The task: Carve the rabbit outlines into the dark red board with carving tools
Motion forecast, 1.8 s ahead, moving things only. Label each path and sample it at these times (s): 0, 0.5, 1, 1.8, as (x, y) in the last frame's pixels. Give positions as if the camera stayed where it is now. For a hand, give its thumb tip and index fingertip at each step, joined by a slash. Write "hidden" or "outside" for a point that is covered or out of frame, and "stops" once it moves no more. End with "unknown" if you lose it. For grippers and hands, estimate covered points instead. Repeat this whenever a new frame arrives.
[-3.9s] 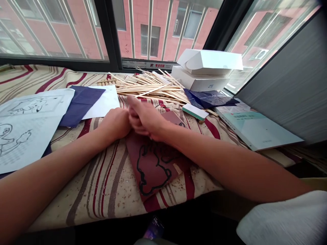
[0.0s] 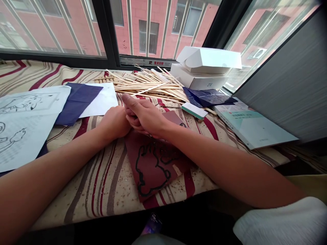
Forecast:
right hand: (117, 91)/(138, 114) (108, 99)/(131, 121) (116, 103)/(140, 128) (189, 103)/(193, 101)

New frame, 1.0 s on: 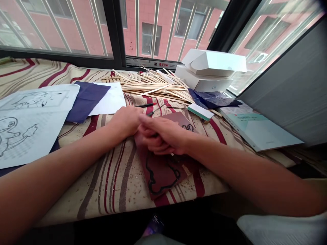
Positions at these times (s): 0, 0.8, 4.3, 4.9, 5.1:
wooden-handled carving knife: hidden (205, 97) (156, 113) (181, 106) (191, 104)
right hand: (132, 100)/(153, 126) (196, 104)/(200, 102) (127, 89)/(152, 115) (162, 81)/(177, 116) (196, 57)/(194, 101)

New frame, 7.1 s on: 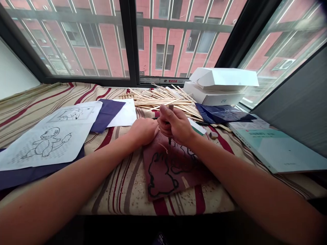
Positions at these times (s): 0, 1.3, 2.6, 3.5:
left hand: (157, 127)/(154, 131) (157, 123)/(150, 127) (153, 122)/(148, 125) (156, 128)/(149, 130)
right hand: (158, 104)/(170, 123) (164, 102)/(169, 123) (175, 97)/(169, 115) (166, 103)/(175, 122)

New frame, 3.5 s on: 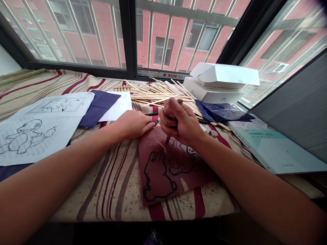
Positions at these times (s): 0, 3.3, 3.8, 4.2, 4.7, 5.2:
wooden-handled carving knife: (174, 122) (188, 120) (182, 125) (186, 122) (187, 121) (178, 115)
right hand: (168, 93)/(176, 118) (165, 111)/(184, 126) (165, 105)/(176, 126) (172, 103)/(179, 124) (184, 90)/(177, 120) (171, 116)/(170, 120)

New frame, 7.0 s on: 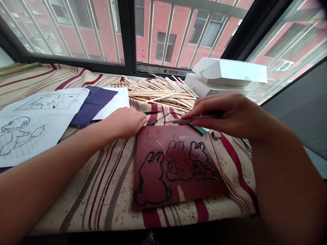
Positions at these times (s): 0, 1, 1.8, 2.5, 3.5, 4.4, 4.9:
dark red board with rabbit outlines: (175, 164) (175, 164) (173, 167) (174, 165) (159, 153) (165, 152) (167, 153)
wooden-handled carving knife: (193, 118) (174, 137) (187, 113) (179, 113) hidden hidden hidden
black-handled thin metal file: (156, 121) (156, 121) (156, 121) (166, 102) (193, 148) hidden (187, 145)
left hand: (143, 120)/(134, 126) (151, 124)/(149, 120) (145, 126)/(137, 129) (149, 125)/(142, 123) (132, 144)/(109, 150) (153, 121)/(150, 118) (154, 124)/(152, 118)
right hand: (191, 126)/(182, 124) (173, 140)/(166, 143) (193, 114)/(187, 115) (178, 105)/(175, 105) (195, 142)/(199, 144) (179, 113)/(171, 140) (153, 156)/(154, 152)

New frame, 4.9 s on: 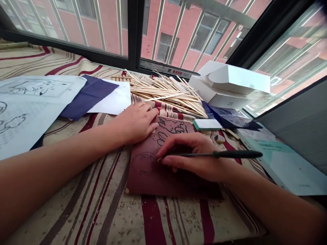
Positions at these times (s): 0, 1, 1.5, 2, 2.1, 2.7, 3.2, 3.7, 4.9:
dark red board with rabbit outlines: (171, 158) (169, 159) (171, 161) (170, 160) (170, 160) (171, 167) (171, 167) (170, 157) (169, 156)
black-handled thin metal file: (215, 154) (217, 158) (210, 146) (214, 155) (212, 152) (241, 140) (222, 159) (188, 203) (175, 209)
left hand: (158, 124)/(155, 118) (160, 125)/(157, 119) (158, 123)/(156, 119) (157, 123)/(157, 120) (158, 123)/(156, 120) (168, 132)/(175, 133) (168, 137)/(162, 139) (161, 125)/(157, 123) (157, 128)/(154, 123)
right hand: (160, 162)/(160, 157) (161, 163)/(172, 168) (160, 169)/(174, 165) (164, 169)/(174, 170) (164, 168)/(174, 170) (176, 142)/(176, 138) (228, 164)/(209, 150) (210, 232)/(187, 196) outside/(175, 204)

